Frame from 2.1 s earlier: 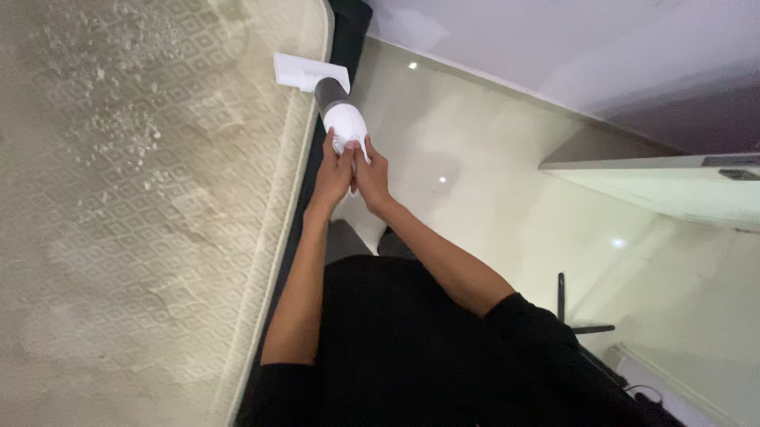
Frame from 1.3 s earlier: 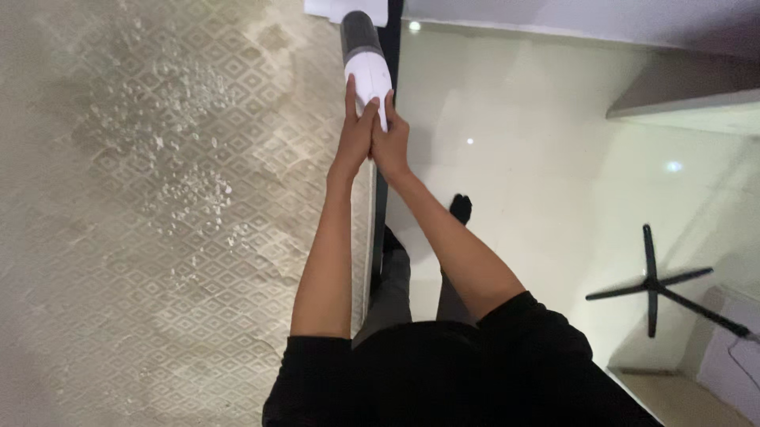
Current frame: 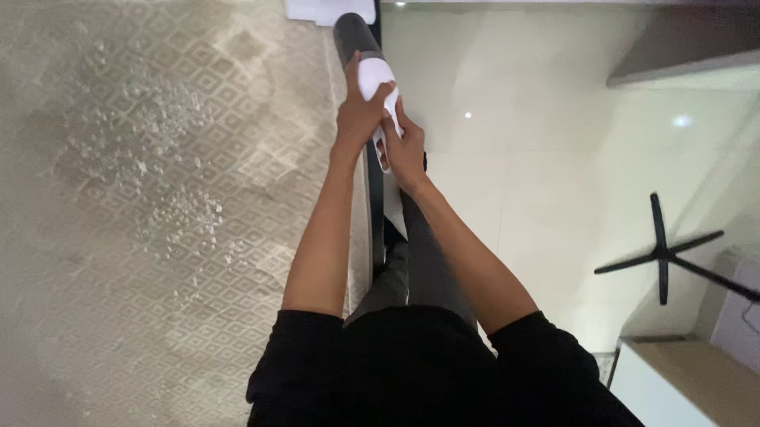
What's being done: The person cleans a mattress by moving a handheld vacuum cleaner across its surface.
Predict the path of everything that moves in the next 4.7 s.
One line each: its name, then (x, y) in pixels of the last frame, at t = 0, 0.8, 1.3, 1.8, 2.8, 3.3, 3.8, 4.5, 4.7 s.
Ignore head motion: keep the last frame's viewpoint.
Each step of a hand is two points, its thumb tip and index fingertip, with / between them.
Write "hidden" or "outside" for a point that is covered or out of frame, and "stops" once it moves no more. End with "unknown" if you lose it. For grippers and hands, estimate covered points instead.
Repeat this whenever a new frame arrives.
white and gray handheld vacuum cleaner: (365, 56) (366, 164) (366, 143) (354, 67) (367, 179) (359, 120) (358, 100) (367, 217) (360, 200)
left hand: (391, 87)/(353, 52) (389, 194)/(353, 166) (393, 181)/(397, 171) (384, 102)/(384, 93) (395, 210)/(397, 204) (389, 150)/(388, 141) (385, 127)/(384, 120) (395, 244)/(396, 237) (386, 226)/(385, 218)
right hand: (384, 116)/(389, 99) (387, 227)/(410, 200) (396, 200)/(389, 217) (388, 123)/(379, 157) (398, 231)/(391, 262) (388, 176)/(385, 206) (391, 148)/(389, 180) (398, 262)/(391, 288) (386, 249)/(377, 274)

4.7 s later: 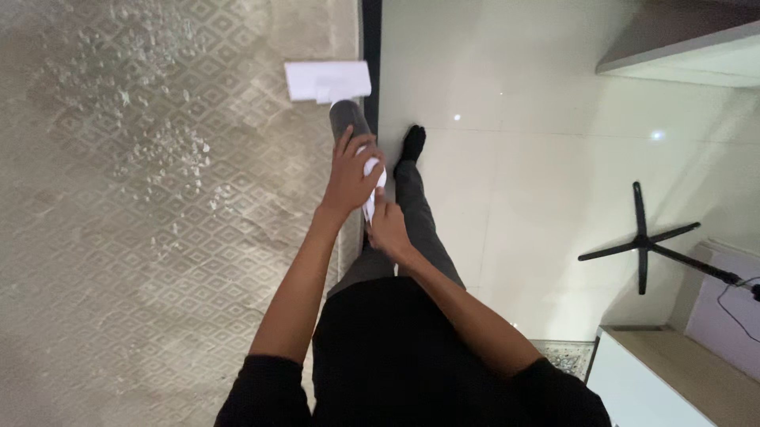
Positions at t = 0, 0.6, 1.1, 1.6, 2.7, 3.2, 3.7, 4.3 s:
white and gray handheld vacuum cleaner: (355, 134) (366, 108) (347, 89) outside (349, 111) (355, 98) (337, 53) (334, 82)
left hand: (382, 163)/(380, 156) (395, 139)/(393, 132) (370, 121)/(372, 117) (369, 5)/(369, 4) (374, 122)/(373, 111) (385, 105)/(378, 94) (355, 44)/(347, 37) (368, 83)/(342, 89)
right hand: (380, 188)/(368, 218) (397, 165)/(386, 197) (375, 151)/(373, 176) (371, 33)/(367, 82) (387, 144)/(408, 175) (403, 117)/(426, 135) (390, 69)/(415, 72) (394, 69)/(400, 54)

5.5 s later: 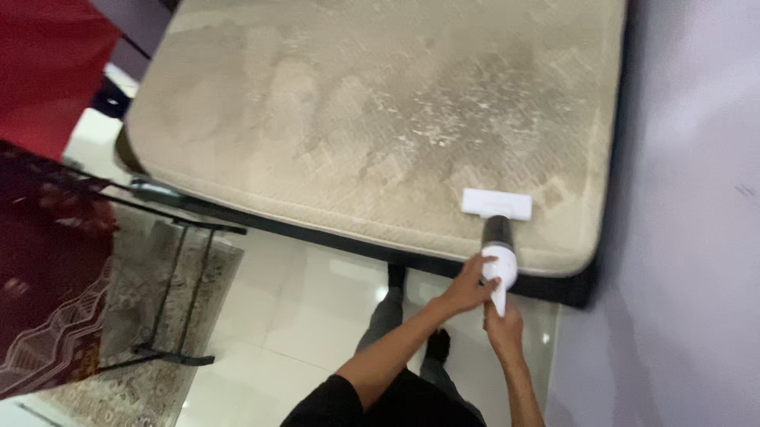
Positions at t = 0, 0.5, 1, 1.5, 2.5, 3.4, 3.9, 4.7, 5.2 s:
white and gray handheld vacuum cleaner: (498, 243) (502, 230) (510, 202) (504, 201) (514, 171) (513, 240) (528, 221) (463, 247) (486, 221)
left hand: (497, 281)/(492, 258) (505, 261)/(497, 234) (515, 232)/(514, 210) (503, 230)/(509, 206) (512, 197)/(515, 180) (513, 268)/(516, 246) (517, 243)/(527, 230) (450, 261)/(468, 250) (463, 241)/(482, 227)
right hand: (487, 296)/(486, 301) (488, 276)/(488, 279) (496, 243)/(491, 261) (483, 238)/(474, 257) (494, 205)/(485, 227) (494, 277)/(484, 298) (494, 244)/(473, 259) (429, 256)/(405, 262) (450, 236)/(426, 241)

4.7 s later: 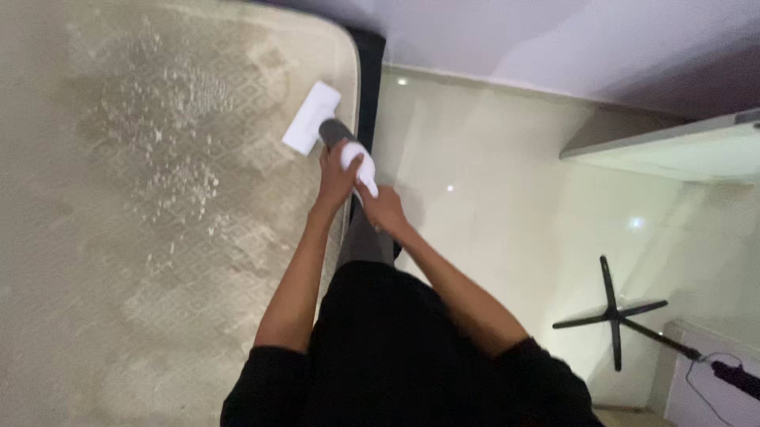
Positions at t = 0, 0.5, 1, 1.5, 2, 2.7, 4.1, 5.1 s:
white and gray handheld vacuum cleaner: (344, 142) (313, 118) (237, 71) outside (108, 42) (100, 35) (115, 34) (101, 35)
left hand: (360, 156)/(345, 139) (337, 142)/(319, 123) (266, 96)/(245, 76) (134, 35)/(109, 10) (130, 67)/(116, 51) (122, 52)/(120, 41) (135, 51)/(137, 41) (115, 50)/(119, 46)
right hand: (359, 178)/(367, 204) (336, 156)/(342, 183) (264, 111)/(275, 138) (144, 52)/(157, 82) (152, 88)/(175, 108) (130, 69)/(163, 89) (130, 68)/(168, 94) (124, 67)/(162, 83)

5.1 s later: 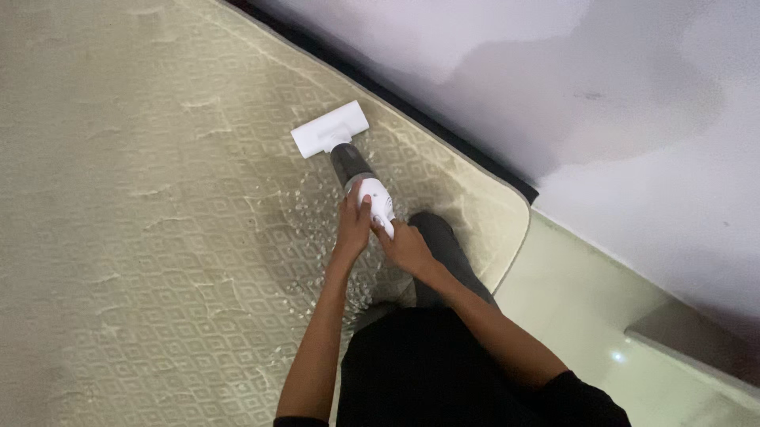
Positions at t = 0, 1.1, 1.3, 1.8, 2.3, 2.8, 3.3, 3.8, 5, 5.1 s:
white and gray handheld vacuum cleaner: (357, 177) (349, 142) (348, 140) (330, 123) (343, 142) (331, 134) (343, 142) (324, 129) (306, 199) (308, 210)
left hand: (366, 197)/(359, 181) (365, 163)/(355, 153) (361, 157)/(348, 144) (347, 142)/(336, 133) (362, 161)/(347, 150) (349, 154)/(336, 145) (369, 163)/(348, 151) (348, 151)/(327, 139) (335, 215)/(316, 196) (337, 226)/(317, 207)
right hand: (376, 224)/(389, 236) (383, 181)/(395, 189) (378, 182)/(393, 194) (362, 161)/(381, 173) (379, 179)/(394, 190) (367, 170)/(383, 179) (380, 176)/(398, 187) (356, 160)/(377, 173) (346, 224)/(368, 228) (348, 234)/(369, 235)

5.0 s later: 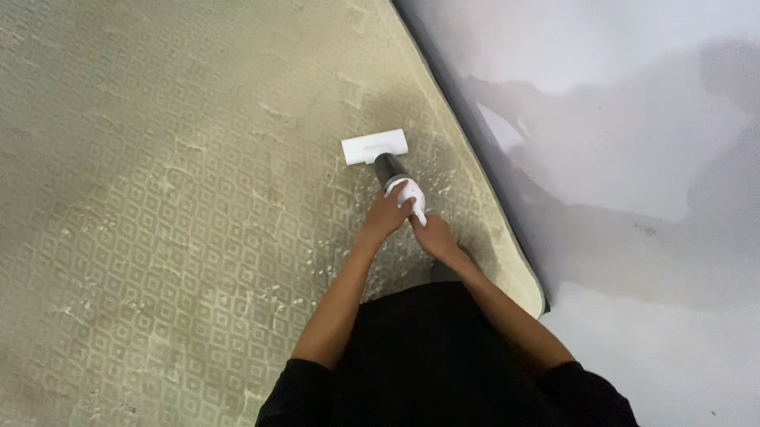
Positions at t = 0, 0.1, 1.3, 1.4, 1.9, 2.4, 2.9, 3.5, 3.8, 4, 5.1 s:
white and gray handheld vacuum cleaner: (395, 179) (392, 187) (379, 203) (382, 206) (426, 249) (455, 262) (467, 269) (492, 335) (494, 340) (485, 324) (459, 263)
left hand: (412, 201)/(403, 181) (409, 210)/(400, 189) (400, 235)/(391, 204) (405, 239)/(396, 205) (452, 277)/(432, 247) (493, 303)/(473, 281) (503, 308)/(484, 289) (522, 371)/(514, 348) (522, 373)/(511, 347) (514, 354)/(502, 330) (480, 289)/(464, 269)
right hand: (411, 215)/(420, 232) (408, 223)/(418, 237) (395, 243)/(404, 262) (399, 244)/(410, 268) (447, 290)/(454, 312) (476, 296)/(479, 304) (484, 301)/(490, 310) (508, 364)/(514, 377) (518, 378)/(519, 385) (509, 361)/(509, 366) (484, 310)/(482, 304)

